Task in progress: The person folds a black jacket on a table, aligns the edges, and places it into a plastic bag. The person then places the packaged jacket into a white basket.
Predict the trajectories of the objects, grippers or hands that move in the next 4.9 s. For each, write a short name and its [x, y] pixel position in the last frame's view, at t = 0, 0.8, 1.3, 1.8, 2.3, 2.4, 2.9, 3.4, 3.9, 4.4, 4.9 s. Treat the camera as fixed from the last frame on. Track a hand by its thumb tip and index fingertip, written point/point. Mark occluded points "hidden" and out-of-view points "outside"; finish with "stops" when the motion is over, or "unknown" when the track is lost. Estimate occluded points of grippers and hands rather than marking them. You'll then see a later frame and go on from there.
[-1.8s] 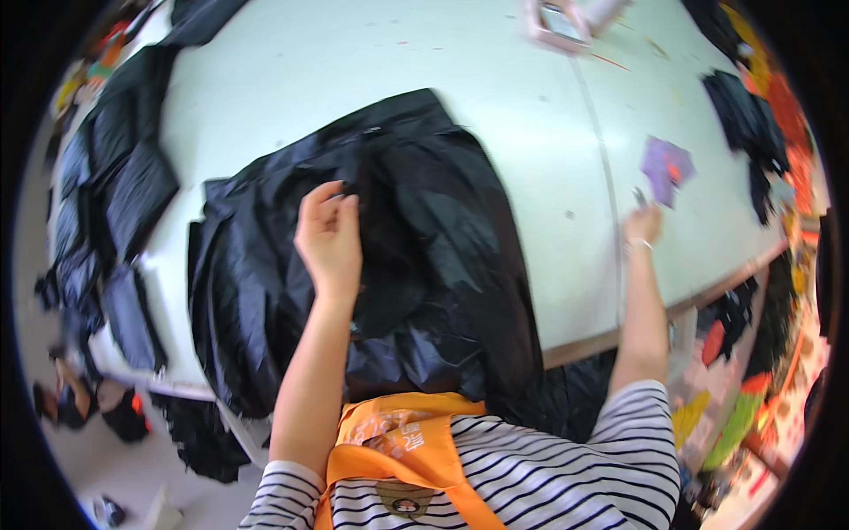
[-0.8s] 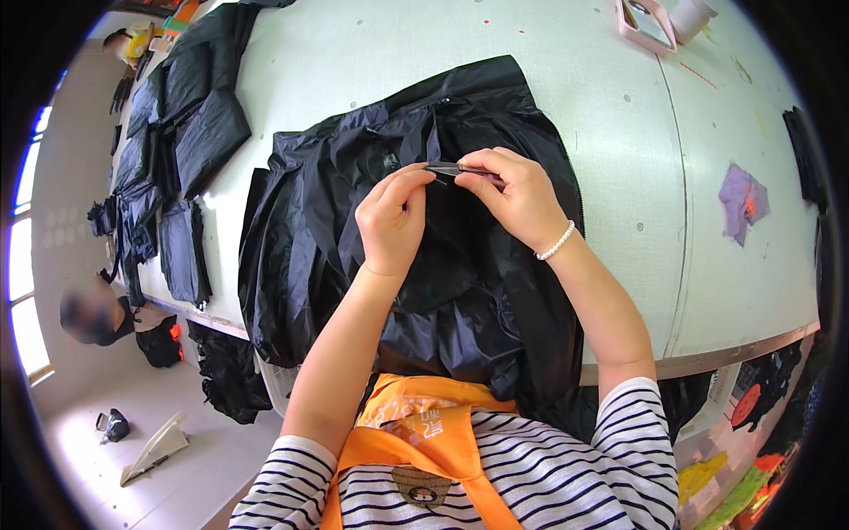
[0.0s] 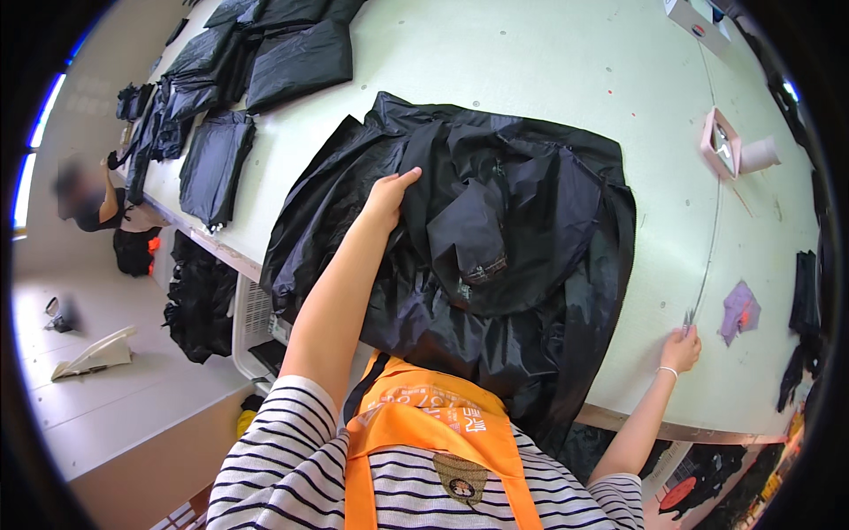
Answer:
black hooded jacket: [462, 252] [433, 235] [428, 225] [456, 247] [443, 233] [439, 230] [418, 217] [418, 217] [455, 243] [457, 247] [447, 255]
small pink thread snips: [688, 322] [672, 318] [672, 318] [672, 318] [691, 327] [699, 302] [416, 110] [427, 115] [679, 333] [670, 332] [670, 332]
left hand: [417, 170]/[413, 172] [384, 169]/[373, 158] [432, 262]/[436, 252] [389, 165]/[405, 173] [399, 135]/[399, 132] [398, 134]/[397, 127] [418, 125]/[418, 120] [420, 129]/[416, 120] [437, 295]/[439, 287] [451, 266]/[454, 275] [399, 212]/[387, 174]
right hand: [682, 328]/[693, 325] [475, 258]/[482, 257] [486, 232]/[485, 241] [628, 249]/[623, 245] [689, 327]/[688, 325] [696, 305]/[693, 300] [438, 129]/[451, 125] [450, 125]/[461, 125] [672, 329]/[686, 332] [449, 273]/[450, 281] [568, 299]/[562, 270]

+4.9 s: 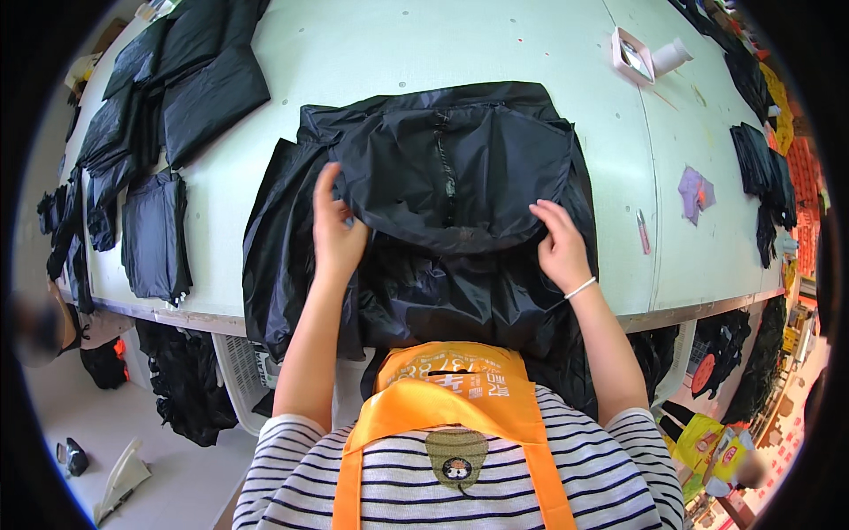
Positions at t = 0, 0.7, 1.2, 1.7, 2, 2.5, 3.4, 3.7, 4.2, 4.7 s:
black hooded jacket: [427, 232] [426, 227] [424, 226] [436, 225] [427, 224] [428, 219] [443, 220] [436, 217] [435, 222] [429, 227]
left hand: [367, 208]/[343, 175] [358, 162]/[330, 183] [340, 144]/[316, 168] [420, 233]/[416, 224] [447, 281]/[455, 268] [348, 178]/[345, 175] [434, 202]/[440, 173] [436, 199]/[446, 184] [436, 175]/[436, 173] [436, 208]/[434, 204]
right hand: [548, 231]/[534, 208] [443, 239]/[444, 232] [454, 230]/[453, 219] [510, 197]/[517, 175] [553, 168]/[563, 166] [548, 167]/[556, 153] [452, 121]/[443, 96] [462, 159]/[463, 134] [451, 190]/[462, 197] [450, 217]/[453, 205]

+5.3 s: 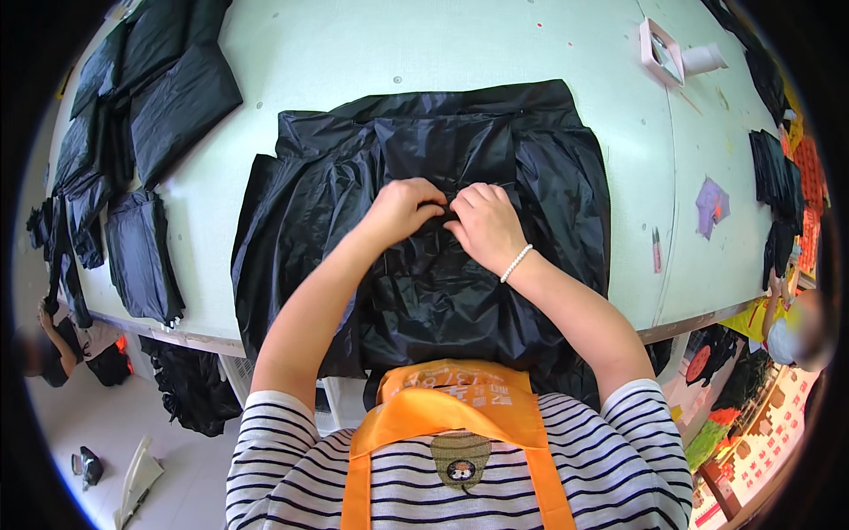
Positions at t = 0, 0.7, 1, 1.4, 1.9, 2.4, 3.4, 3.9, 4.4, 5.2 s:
black hooded jacket: [427, 241] [433, 236] [432, 232] [428, 229] [430, 228] [432, 221] [433, 224] [451, 229] [457, 224] [458, 220]
left hand: [437, 210]/[439, 199] [435, 172]/[437, 153] [429, 146]/[428, 134] [412, 115]/[405, 103] [418, 115]/[416, 109] [417, 114]/[413, 103] [453, 130]/[454, 100] [480, 134]/[487, 97] [502, 129]/[499, 95] [513, 97]/[501, 100]
right hand: [450, 222]/[455, 210] [451, 172]/[452, 161] [449, 156]/[448, 140] [459, 146]/[449, 129] [458, 149]/[449, 131] [457, 152]/[448, 131] [459, 97]/[457, 83] [494, 115]/[495, 86] [524, 115]/[524, 101] [524, 107]/[526, 105]

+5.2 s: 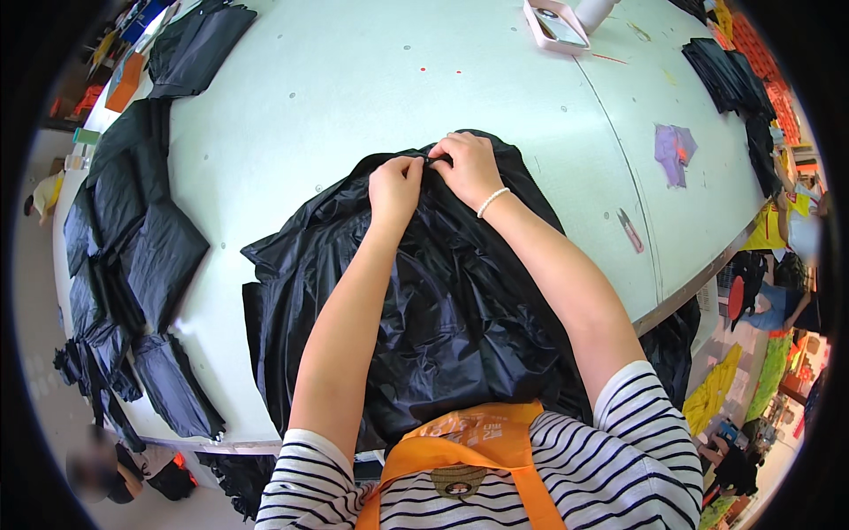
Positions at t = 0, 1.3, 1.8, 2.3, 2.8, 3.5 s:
black hooded jacket: [418, 291] [413, 295] [402, 295] [441, 283] [461, 289] [452, 389]
small pink thread snips: [630, 231] [630, 231] [630, 231] [630, 231] [625, 218] [511, 323]
left hand: [420, 159]/[414, 164] [381, 174]/[379, 182] [314, 217]/[310, 220] [366, 175]/[339, 160] [489, 162]/[467, 152] [471, 332]/[460, 326]
right hand: [435, 162]/[436, 160] [397, 178]/[394, 172] [396, 175]/[400, 174] [605, 203]/[612, 190] [612, 220]/[621, 210] [488, 329]/[490, 320]

